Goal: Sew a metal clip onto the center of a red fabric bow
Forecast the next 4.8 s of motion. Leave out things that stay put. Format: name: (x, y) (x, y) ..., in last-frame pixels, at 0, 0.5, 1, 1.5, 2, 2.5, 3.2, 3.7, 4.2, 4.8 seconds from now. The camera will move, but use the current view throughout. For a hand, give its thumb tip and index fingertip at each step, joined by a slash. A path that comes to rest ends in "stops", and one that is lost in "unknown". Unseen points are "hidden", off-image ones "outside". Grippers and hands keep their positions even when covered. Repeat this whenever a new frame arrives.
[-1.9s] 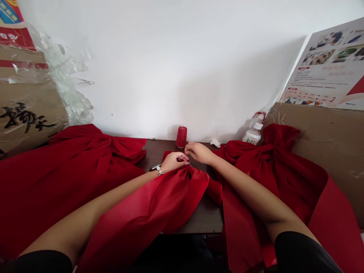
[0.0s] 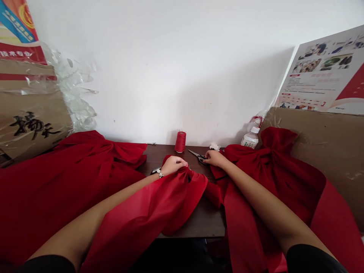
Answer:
black-handled scissors: (200, 157) (205, 155) (201, 162) (199, 163) (202, 164) (202, 155) (206, 157) stops
right hand: (203, 162)/(206, 159) (203, 158)/(205, 165) (196, 164)/(208, 174) (195, 166)/(206, 172) (199, 170)/(209, 170) (205, 156)/(203, 154) (186, 158)/(187, 159) (187, 157)/(187, 158) stops

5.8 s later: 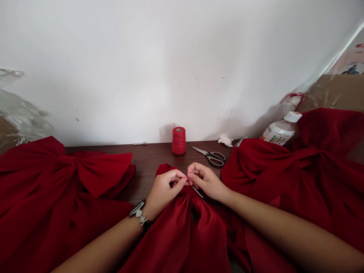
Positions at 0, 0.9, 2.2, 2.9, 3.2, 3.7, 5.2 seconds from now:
red fabric bow: (185, 224) (183, 228) (185, 232) (180, 231) (175, 225) (176, 228) (179, 226)
left hand: (186, 178)/(188, 183) (185, 182)/(187, 185) (187, 177)/(188, 180) (185, 176)/(185, 180) (183, 174)/(183, 178) stops
right hand: (186, 174)/(189, 177) (189, 175)/(193, 179) (187, 174)/(190, 175) (185, 173)/(187, 174) (184, 170)/(185, 172) stops

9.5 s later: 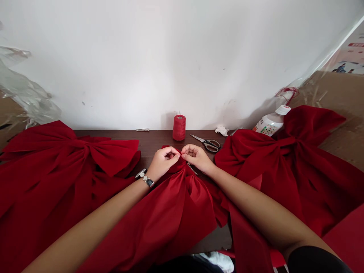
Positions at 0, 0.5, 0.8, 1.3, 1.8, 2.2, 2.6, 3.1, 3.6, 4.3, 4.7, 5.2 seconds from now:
right hand: (180, 156)/(183, 154) (181, 155)/(184, 156) (184, 151)/(187, 152) (184, 156)/(185, 158) (183, 156)/(183, 158) (185, 151)/(187, 152) (188, 150)/(189, 152) (182, 152)/(184, 154) (181, 155)/(183, 156) (181, 155)/(184, 155) (180, 156)/(184, 154) (181, 152)/(183, 153)

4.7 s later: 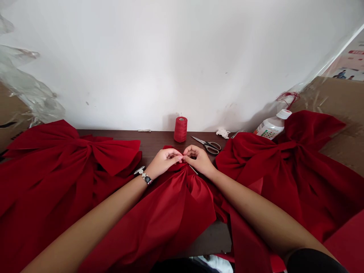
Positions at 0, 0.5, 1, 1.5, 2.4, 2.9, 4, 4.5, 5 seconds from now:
left hand: (184, 157)/(182, 159) (183, 156)/(182, 160) (182, 156)/(182, 160) (179, 157)/(183, 158) (184, 159)/(183, 158) (184, 159)/(183, 160) (176, 172)/(181, 171) (178, 173)/(183, 174) (180, 160)/(178, 159)
right hand: (181, 157)/(185, 155) (182, 154)/(184, 154) (181, 157)/(182, 157) (183, 156)/(183, 158) (182, 156)/(182, 158) (183, 156)/(182, 158) (190, 153)/(189, 155) stops

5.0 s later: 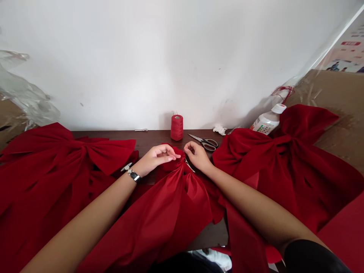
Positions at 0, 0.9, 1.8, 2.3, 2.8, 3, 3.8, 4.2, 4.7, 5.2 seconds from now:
left hand: (176, 158)/(174, 157) (176, 152)/(172, 150) (179, 155)/(175, 150) (179, 155)/(174, 149) (178, 154)/(177, 148) (177, 152)/(177, 149) (180, 154)/(178, 156) (179, 153)/(177, 156) (178, 155)/(174, 157) (177, 155)/(172, 157)
right hand: (186, 149)/(185, 151) (179, 153)/(179, 153) (177, 156)/(181, 153) (176, 158)/(179, 156) (178, 156)/(180, 155) (178, 155)/(181, 155) (178, 154)/(181, 154) (177, 156)/(180, 156) (178, 155)/(180, 156) (176, 161)/(179, 160)

